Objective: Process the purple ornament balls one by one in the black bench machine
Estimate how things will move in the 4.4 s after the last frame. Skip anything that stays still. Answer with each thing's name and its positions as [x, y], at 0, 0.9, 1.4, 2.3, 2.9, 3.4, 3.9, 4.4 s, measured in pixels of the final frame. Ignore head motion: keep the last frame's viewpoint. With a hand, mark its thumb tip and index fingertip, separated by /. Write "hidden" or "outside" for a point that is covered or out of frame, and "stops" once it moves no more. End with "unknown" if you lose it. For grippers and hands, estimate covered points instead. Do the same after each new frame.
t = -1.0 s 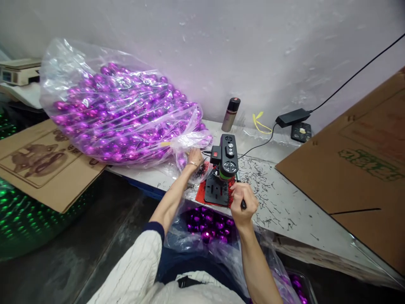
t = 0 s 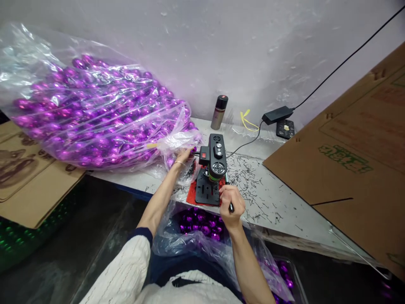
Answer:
black machine lever handle: [231, 206] [237, 200] [236, 203] [227, 210] [237, 202] [232, 207] [231, 207] [234, 205]
purple ornament ball: [191, 152] [203, 183] [210, 186] [210, 186] [211, 199] hidden hidden hidden
purple ornament ball: [170, 160] [170, 160] [170, 160] [170, 160] [170, 160] [170, 163] [175, 161] [191, 179]
left hand: [193, 147]/[192, 149] [206, 184]/[202, 178] [215, 192]/[208, 178] [214, 193]/[207, 179] [213, 210]/[211, 192] [182, 165]/[183, 163] [180, 165]/[176, 155] [196, 181]/[190, 171]
right hand: [227, 193]/[220, 202] [231, 184]/[224, 194] [229, 188]/[222, 195] [225, 201]/[218, 203] [231, 187]/[224, 196] [227, 192]/[220, 200] stops

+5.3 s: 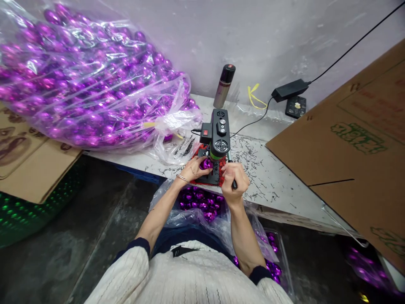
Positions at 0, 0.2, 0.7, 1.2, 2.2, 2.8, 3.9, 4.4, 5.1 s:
black machine lever handle: [234, 184] [235, 184] [234, 185] [229, 188] [225, 188] [232, 185] [240, 179] [239, 181] [242, 176]
purple ornament ball: [207, 165] [210, 166] [210, 166] [210, 165] [209, 164] [202, 208] hidden hidden hidden
purple ornament ball: hidden hidden hidden hidden hidden hidden [198, 160] [204, 163] [207, 165]
left hand: [212, 170]/[209, 159] [216, 171]/[211, 157] [215, 172]/[209, 158] [215, 172]/[210, 159] [214, 171]/[210, 159] [198, 167]/[198, 154] [202, 161]/[197, 155] [206, 167]/[202, 157] [210, 173]/[206, 159]
right hand: [229, 171]/[222, 177] [229, 170]/[222, 177] [228, 172]/[221, 179] [225, 178]/[218, 180] [223, 180]/[217, 183] [229, 172]/[221, 180] [234, 164]/[226, 173] [232, 166]/[224, 174] [235, 161]/[227, 171]

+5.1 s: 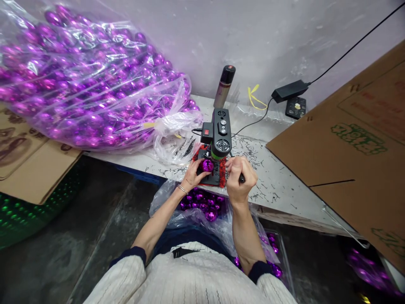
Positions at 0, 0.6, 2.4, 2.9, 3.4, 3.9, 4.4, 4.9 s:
black machine lever handle: [242, 177] [235, 186] [231, 189] [230, 190] [231, 188] [230, 188] [241, 178] [239, 181]
large clear bag of purple balls: [92, 82] [92, 82] hidden [85, 76] [89, 82] stops
purple ornament ball: hidden hidden hidden hidden [185, 143] [182, 147] [196, 156] [205, 164]
right hand: [235, 162]/[227, 172] [228, 172]/[221, 178] [227, 176]/[220, 183] [226, 178]/[219, 183] [226, 177]/[219, 182] [226, 176]/[219, 183] [233, 164]/[226, 173] [232, 166]/[225, 175]

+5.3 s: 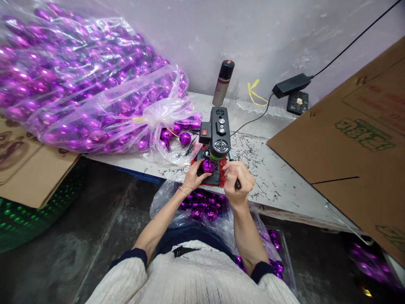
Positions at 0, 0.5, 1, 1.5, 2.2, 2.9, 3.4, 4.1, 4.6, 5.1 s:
black machine lever handle: [237, 184] [229, 189] [228, 188] [231, 187] [231, 186] [236, 185] [242, 177] [236, 184] [228, 190] [224, 191]
purple ornament ball: [185, 139] [185, 139] [185, 139] [185, 139] [185, 138] [187, 138] [197, 164] [209, 167] stops
left hand: [212, 173]/[207, 160] [213, 173]/[209, 159] [213, 173]/[209, 160] [213, 172]/[209, 159] [188, 136]/[182, 132] [192, 140]/[186, 132] [200, 163]/[196, 156] [214, 173]/[208, 158] stops
right hand: [231, 168]/[223, 175] [224, 177]/[219, 181] [224, 180]/[219, 183] [228, 175]/[220, 181] [228, 173]/[220, 182] [230, 170]/[222, 177] [233, 160]/[227, 173] [230, 170]/[222, 177] [224, 180]/[218, 182] [224, 180]/[217, 183]

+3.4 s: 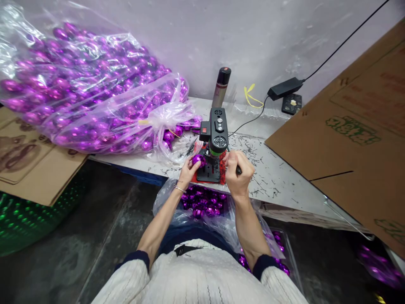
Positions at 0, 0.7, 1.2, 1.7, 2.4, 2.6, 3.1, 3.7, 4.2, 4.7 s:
black machine lever handle: [239, 170] [234, 177] [228, 184] [223, 186] [230, 180] [229, 182] [230, 181] [233, 178] [233, 180] [229, 183]
purple ornament ball: [197, 161] [209, 164] [210, 164] [209, 165] [202, 199] hidden hidden hidden hidden hidden
purple ornament ball: hidden hidden hidden hidden [168, 137] [168, 138] [177, 139] [203, 163] [210, 165] [210, 165]
left hand: [200, 161]/[197, 156] [215, 172]/[208, 157] [215, 172]/[208, 158] [214, 171]/[208, 158] [183, 151]/[186, 147] [174, 139]/[171, 134] [184, 144]/[177, 133] [204, 166]/[203, 155] [214, 172]/[208, 158] [215, 172]/[209, 158]
right hand: [230, 154]/[225, 166] [228, 164]/[221, 171] [223, 175]/[217, 177] [223, 176]/[217, 179] [225, 169]/[219, 176] [225, 169]/[219, 176] [225, 170]/[218, 177] [228, 165]/[221, 173] [228, 166]/[220, 173] [224, 173]/[218, 177]

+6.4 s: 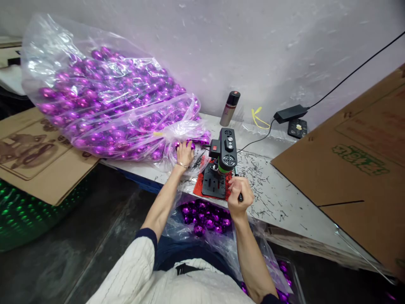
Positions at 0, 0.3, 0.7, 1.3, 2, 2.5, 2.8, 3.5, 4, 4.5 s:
black machine lever handle: [240, 197] [240, 197] [246, 191] [244, 195] [236, 202] [230, 201] [247, 192] [240, 198] stops
purple ornament ball: [190, 146] [192, 148] [207, 177] [217, 180] [217, 178] [217, 178] [217, 182] hidden hidden hidden
purple ornament ball: [180, 157] [180, 157] [180, 157] [180, 157] [180, 157] [180, 157] [180, 157] [178, 154] [187, 159] [195, 159]
left hand: [193, 151]/[195, 144] [195, 154]/[194, 145] [211, 180]/[206, 171] [220, 188]/[216, 175] [220, 186]/[214, 175] [220, 185]/[214, 175] [220, 187]/[215, 176] [183, 158]/[178, 151] [190, 161]/[188, 153] [197, 161]/[194, 152]
right hand: [237, 183]/[229, 191] [237, 183]/[229, 191] [240, 177]/[233, 186] [239, 181]/[231, 187] [232, 192]/[225, 194] [229, 193]/[224, 196] [240, 179]/[232, 188] [235, 185]/[228, 192] stops

